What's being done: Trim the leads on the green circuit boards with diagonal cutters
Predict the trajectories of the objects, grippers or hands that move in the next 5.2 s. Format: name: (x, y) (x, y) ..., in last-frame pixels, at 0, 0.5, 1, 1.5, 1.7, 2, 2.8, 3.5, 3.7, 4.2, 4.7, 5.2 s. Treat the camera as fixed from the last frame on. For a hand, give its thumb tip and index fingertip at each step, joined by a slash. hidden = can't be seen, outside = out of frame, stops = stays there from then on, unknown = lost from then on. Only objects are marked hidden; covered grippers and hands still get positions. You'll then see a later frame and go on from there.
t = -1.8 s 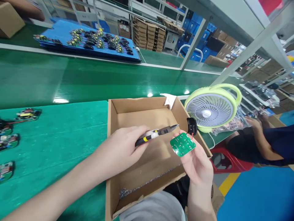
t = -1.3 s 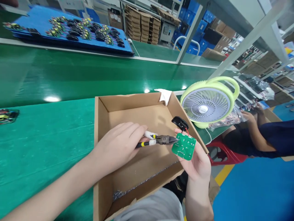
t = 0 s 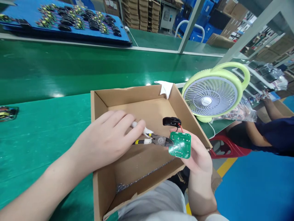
left hand: (132, 128)/(139, 126) (131, 126)/(133, 130) (133, 124)/(135, 125) (134, 125)/(132, 130) (136, 124)/(132, 130) (137, 123)/(136, 126) (143, 132)/(134, 136) (146, 134)/(133, 135) (144, 133)/(134, 134) (142, 134)/(131, 139) (138, 133)/(132, 141) (141, 133)/(133, 138)
right hand: (186, 134)/(175, 130) (183, 135)/(174, 131) (184, 136)/(175, 132) (182, 136)/(174, 132) (182, 136)/(175, 132) (184, 137)/(177, 130) (185, 135)/(179, 129) (188, 135)/(177, 129) (189, 137)/(180, 129) (191, 142)/(182, 132) (191, 145)/(185, 132) (193, 146)/(189, 133)

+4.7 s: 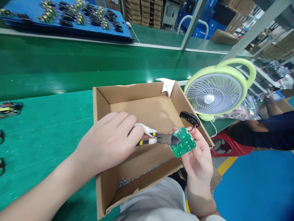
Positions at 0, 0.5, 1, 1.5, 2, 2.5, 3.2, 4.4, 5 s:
left hand: (140, 130)/(134, 138) (142, 130)/(135, 134) (144, 136)/(137, 140) (144, 135)/(136, 139) (144, 136)/(136, 142) (140, 134)/(135, 145) (139, 130)/(134, 138) (143, 133)/(136, 137) (141, 133)/(135, 136)
right hand: (193, 143)/(187, 130) (195, 143)/(191, 131) (194, 147)/(193, 133) (194, 149)/(196, 135) (195, 150)/(198, 135) (193, 152)/(196, 136) (191, 147)/(193, 135) (192, 152)/(193, 137) (191, 152)/(193, 136)

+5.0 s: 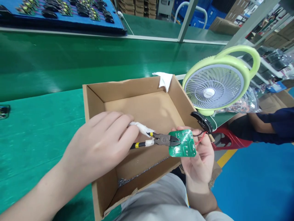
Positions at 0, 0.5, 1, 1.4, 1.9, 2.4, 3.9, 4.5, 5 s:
diagonal cutters with taped black-yellow handles: (150, 139) (149, 140) (149, 139) (152, 138) (154, 143) stops
left hand: (137, 132)/(131, 136) (136, 129)/(130, 140) (137, 127)/(128, 139) (138, 138)/(133, 144) (141, 138)/(136, 146) (141, 139)/(135, 149) (141, 137)/(135, 147) (139, 138)/(135, 149) (136, 136)/(134, 146)

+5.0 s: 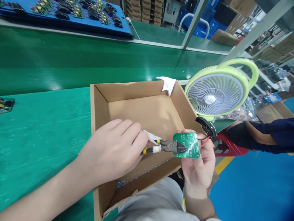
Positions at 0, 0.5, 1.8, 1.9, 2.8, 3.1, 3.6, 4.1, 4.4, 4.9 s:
diagonal cutters with taped black-yellow handles: (157, 145) (154, 140) (156, 143) (156, 143) (155, 144) stops
left hand: (140, 137)/(137, 147) (139, 134)/(137, 140) (140, 137)/(136, 144) (139, 138)/(136, 143) (140, 138)/(135, 147) (141, 139)/(136, 148) (144, 139)/(139, 146) (142, 140)/(138, 148) (140, 141)/(138, 149) (140, 141)/(136, 150)
right hand: (196, 151)/(197, 137) (198, 150)/(199, 137) (196, 153)/(199, 139) (197, 153)/(199, 139) (197, 153)/(198, 139) (198, 154)/(199, 138) (196, 156)/(200, 142) (197, 159)/(201, 145) stops

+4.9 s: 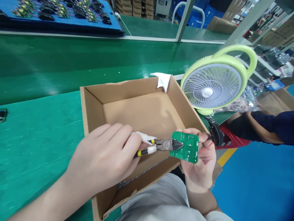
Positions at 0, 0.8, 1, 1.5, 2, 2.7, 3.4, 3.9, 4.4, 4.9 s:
diagonal cutters with taped black-yellow handles: (152, 145) (152, 145) (151, 143) (148, 141) (149, 144) (151, 146) (151, 151) (151, 147) (145, 136) (153, 143)
green circuit board with wired black part: (185, 147) (185, 147) (184, 146) (189, 144) (183, 145) (176, 149) (176, 151) (175, 154) (192, 145) (180, 161)
left hand: (135, 142)/(133, 151) (137, 140)/(133, 151) (136, 138)/(132, 148) (137, 135)/(134, 139) (136, 138)/(134, 142) (137, 141)/(133, 146) (137, 145)/(137, 149) (132, 140)/(132, 144) (128, 135)/(129, 140) (136, 138)/(135, 143)
right hand: (193, 154)/(199, 142) (194, 156)/(199, 142) (194, 154)/(199, 140) (206, 142)/(194, 131) (199, 145)/(189, 131) (189, 152)/(184, 136) (191, 150)/(182, 136) (190, 149)/(179, 136) (202, 130)/(184, 130) (195, 148)/(177, 139)

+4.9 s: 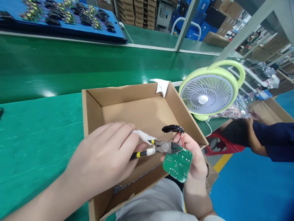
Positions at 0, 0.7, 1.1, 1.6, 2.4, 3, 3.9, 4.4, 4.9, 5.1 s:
diagonal cutters with taped black-yellow handles: (151, 146) (153, 150) (150, 149) (149, 143) (149, 145) (150, 145) (154, 148) (156, 150) stops
left hand: (136, 140)/(134, 145) (134, 143)/(131, 153) (137, 140)/(129, 150) (140, 139)/(134, 143) (135, 140)/(129, 150) (133, 144)/(132, 151) (138, 145)/(137, 149) (141, 145)/(138, 151) stops
right hand: (192, 150)/(174, 143) (191, 151)/(175, 143) (189, 151)/(175, 143) (192, 150)/(178, 141) (192, 150)/(176, 142) (191, 151)/(178, 142) (201, 166)/(178, 140) (193, 168)/(175, 142) (198, 165)/(175, 142) (198, 166)/(176, 142)

